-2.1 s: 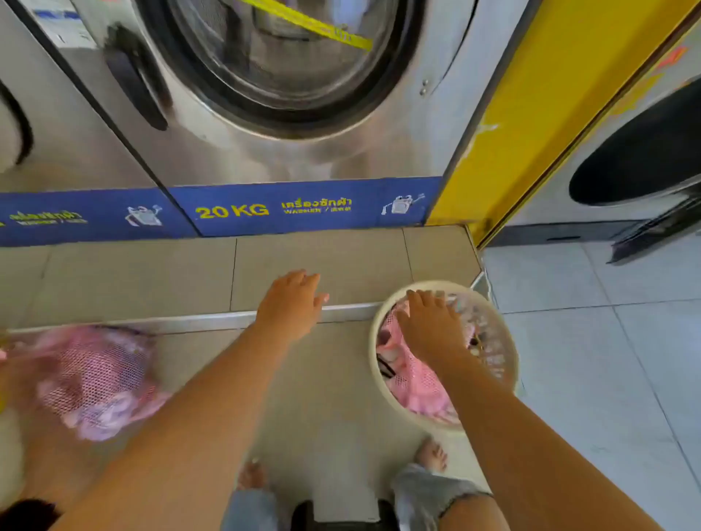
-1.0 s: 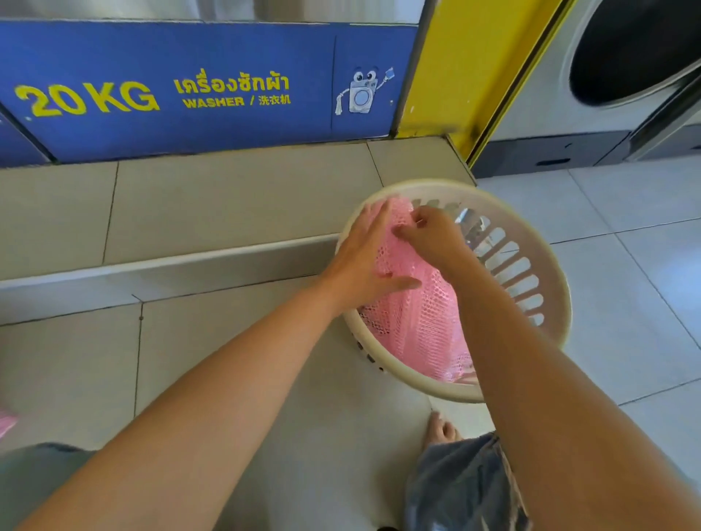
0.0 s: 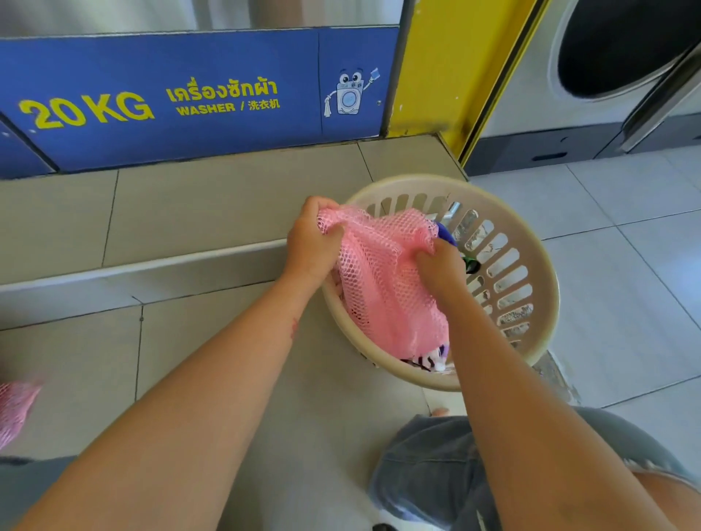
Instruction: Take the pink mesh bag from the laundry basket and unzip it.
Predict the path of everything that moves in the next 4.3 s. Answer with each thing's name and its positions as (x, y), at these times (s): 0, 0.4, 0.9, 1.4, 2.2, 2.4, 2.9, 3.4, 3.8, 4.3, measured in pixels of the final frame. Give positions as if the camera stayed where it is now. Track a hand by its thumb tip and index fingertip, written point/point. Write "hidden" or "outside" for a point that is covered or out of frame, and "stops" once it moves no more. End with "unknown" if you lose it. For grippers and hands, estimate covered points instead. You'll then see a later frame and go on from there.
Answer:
pink mesh bag: (389, 285) (189, 162) (210, 296) (194, 312) (209, 364) (189, 384) (181, 390) (193, 357) (204, 370) (181, 345)
left hand: (341, 225)/(339, 209) (93, 73)/(49, 19) (147, 219)/(136, 192) (173, 218)/(148, 191) (210, 275)/(228, 289) (182, 259)/(200, 269) (177, 251)/(170, 284) (153, 322)/(140, 331) (218, 271)/(207, 266) (132, 324)/(125, 331)
right hand: (425, 254)/(415, 254) (287, 126)/(281, 130) (260, 261)/(299, 245) (224, 271)/(224, 287) (255, 276)/(290, 277) (210, 289)/(235, 300) (204, 298)/(211, 310) (263, 224)/(257, 237) (232, 241)/(229, 252) (321, 211)/(316, 218)

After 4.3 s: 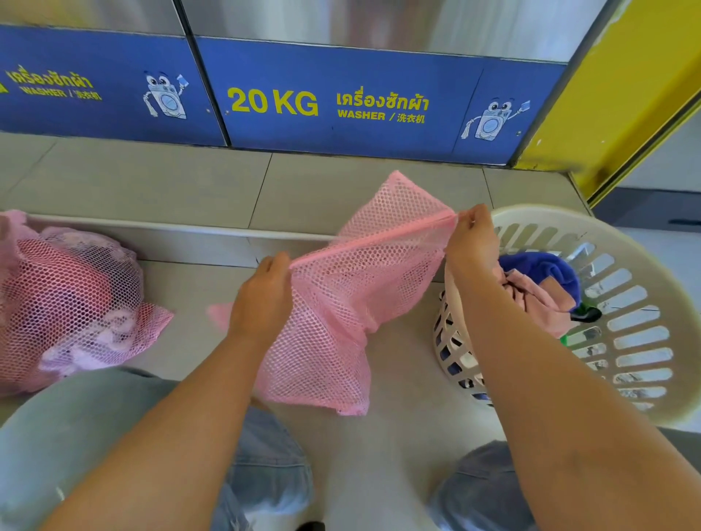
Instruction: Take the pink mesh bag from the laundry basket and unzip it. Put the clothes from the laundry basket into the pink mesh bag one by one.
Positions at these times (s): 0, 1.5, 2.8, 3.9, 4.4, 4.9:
pink mesh bag: (340, 301) (356, 323) (362, 317) (369, 307) (391, 306) (394, 296)
peach garment: (537, 303) (537, 303) (537, 303) (537, 303) (537, 303) (515, 283)
left hand: (291, 276)/(287, 279) (319, 243)/(330, 242) (312, 181)/(325, 209) (329, 187)/(337, 197) (365, 198)/(368, 209) (374, 197)/(372, 209)
right hand: (468, 218)/(460, 225) (406, 270)/(399, 270) (428, 244)/(424, 254) (460, 264)/(462, 247) (465, 296)/(525, 271) (494, 304)/(502, 287)

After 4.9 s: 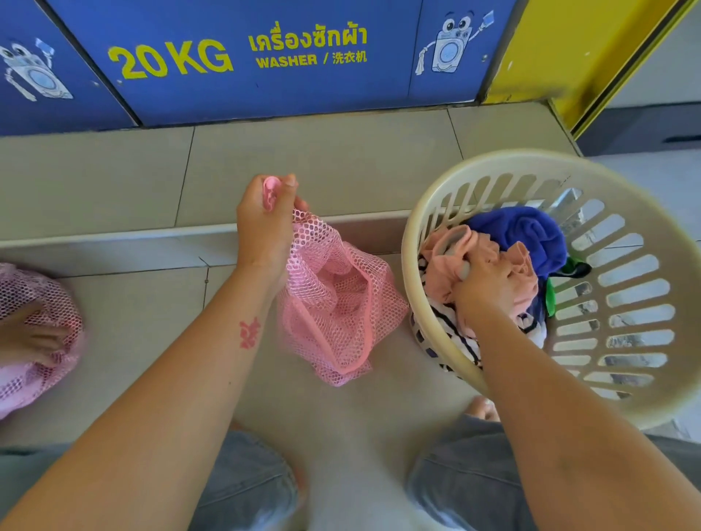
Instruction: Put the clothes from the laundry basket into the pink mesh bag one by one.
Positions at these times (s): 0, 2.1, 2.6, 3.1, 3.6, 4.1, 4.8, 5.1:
pink mesh bag: (337, 298) (320, 312) (253, 226) (260, 300) (266, 325) (272, 329) (288, 328) (292, 321)
peach garment: (476, 272) (469, 197) (395, 244) (346, 275) (333, 292) (352, 295) stops
left hand: (290, 177)/(292, 192) (258, 175)/(264, 191) (228, 167)/(245, 176) (241, 149)/(264, 161) (186, 192)/(207, 198) (221, 199)/(211, 164) (244, 213)/(253, 224) (242, 196)/(255, 219)
right hand: (468, 277)/(476, 255) (474, 171)/(495, 140) unknown

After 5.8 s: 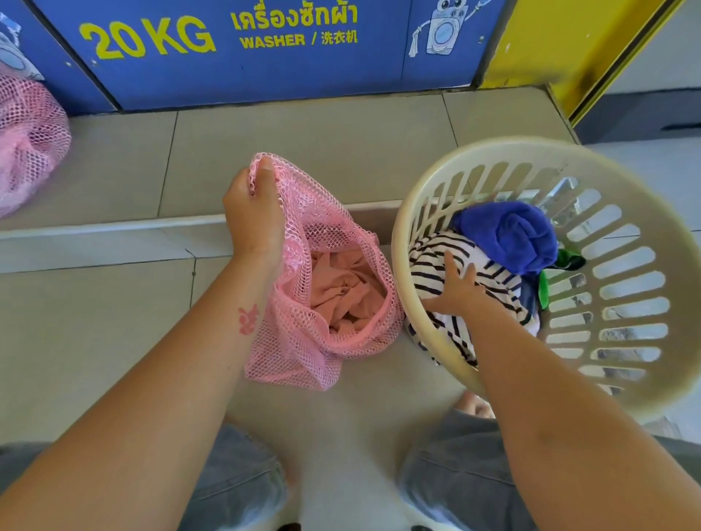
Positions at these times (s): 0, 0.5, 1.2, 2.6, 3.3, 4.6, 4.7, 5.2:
pink mesh bag: (323, 290) (325, 293) (315, 301) (325, 298) (247, 327) (270, 315) (274, 317) (317, 308)
black and white striped garment: (466, 290) (454, 292) (465, 296) (465, 293) (323, 311) (300, 278) (299, 281) (336, 288)
left hand: (265, 162)/(271, 192) (272, 164)/(277, 193) (256, 161)/(259, 195) (284, 161)/(292, 191) (212, 141)/(230, 140) (206, 160)/(214, 162) (214, 163)/(219, 164) (255, 161)/(260, 158)
right hand: (413, 306)/(451, 253) (477, 258)/(469, 238) (498, 253)/(503, 224) (464, 260)/(476, 225) (318, 255)/(296, 230) (292, 291)/(294, 258) (297, 283)/(301, 248) (455, 241)/(490, 207)

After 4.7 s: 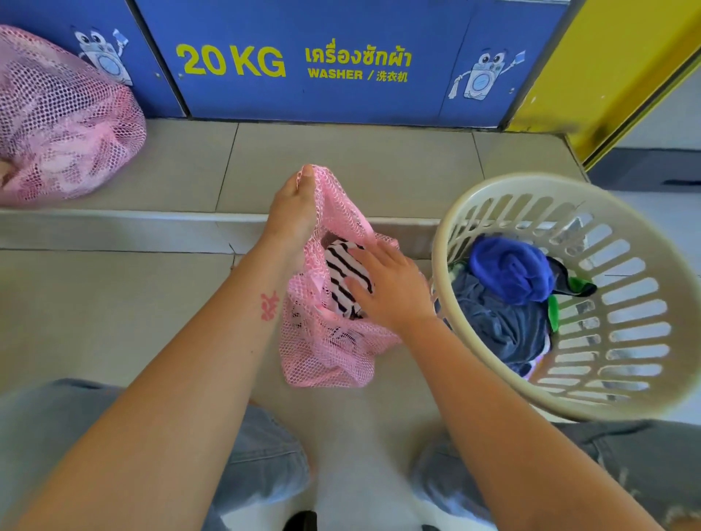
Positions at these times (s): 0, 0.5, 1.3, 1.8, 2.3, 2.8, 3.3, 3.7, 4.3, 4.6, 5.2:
pink mesh bag: (331, 301) (368, 297) (376, 294) (351, 302) (332, 288) (332, 288) (347, 305) (367, 305) (381, 292) (381, 291) (364, 304)
black and white striped garment: (346, 276) (375, 289) stops
royal blue cloth: (512, 269) (512, 269) (513, 237) (443, 229) (337, 267) (340, 261) (351, 273) stops
gray-blue garment: (502, 322) (502, 322) (502, 322) (502, 322) (502, 322) (502, 322) (502, 322) (502, 322) (502, 322) (497, 304) (513, 268)
left hand: (307, 165)/(301, 167) (339, 166)/(335, 166) (352, 163)/(345, 160) (315, 159)/(312, 161) (283, 154)/(301, 154) (293, 159)/(308, 159) (322, 172)/(329, 176) (346, 178)/(347, 181) (368, 177)/(357, 176) (370, 178)/(357, 178) (333, 170)/(331, 172)
right hand: (350, 275)/(353, 247) (485, 255)/(517, 229) (504, 234)/(513, 226) (435, 202)/(455, 195) (334, 268)/(347, 237) (346, 271)/(344, 240) (389, 254)/(391, 226) (483, 270)/(505, 242) (455, 334)/(484, 282) (476, 321)/(478, 292) (522, 243)/(527, 220)

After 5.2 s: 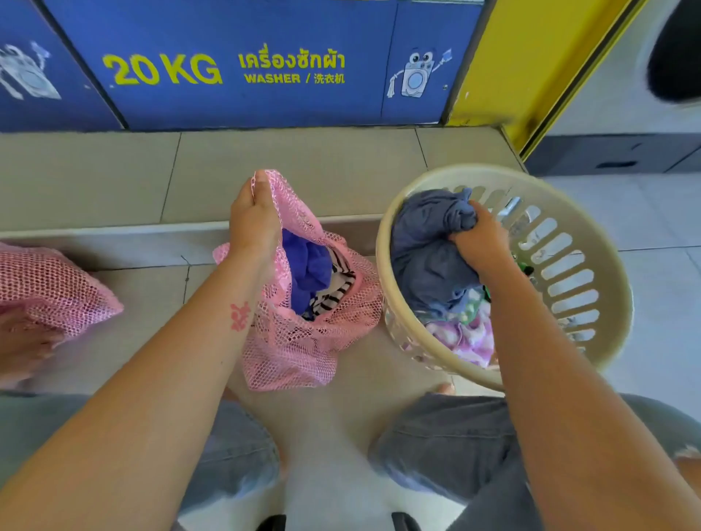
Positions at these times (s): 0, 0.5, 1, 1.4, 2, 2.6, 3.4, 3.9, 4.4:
pink mesh bag: (307, 301) (283, 318) (261, 312) (266, 292) (265, 294) (267, 296) (309, 298) (319, 281) (313, 283)
gray-blue garment: (435, 252) (268, 186) (283, 246) (278, 264) (258, 255) (257, 264) (300, 295) stops
green and white striped cloth: (466, 307) (466, 307) (466, 307) (466, 307) (466, 307) (466, 307) (466, 307) (466, 307) (416, 285)
left hand: (258, 172)/(262, 175) (219, 168)/(242, 180) (251, 168)/(272, 160) (218, 150)/(240, 141) (213, 161)/(234, 152) (201, 158)/(225, 154) (265, 189)/(276, 178) (293, 192)/(299, 183) (284, 187)/(291, 178)
right hand: (455, 229)/(459, 208) (321, 166)/(318, 149) (298, 223)/(309, 207) (263, 305)/(264, 309) (245, 288)/(233, 271) (258, 287)/(254, 257) (414, 272)/(435, 252) (389, 309)/(402, 260) (420, 287)/(416, 263)

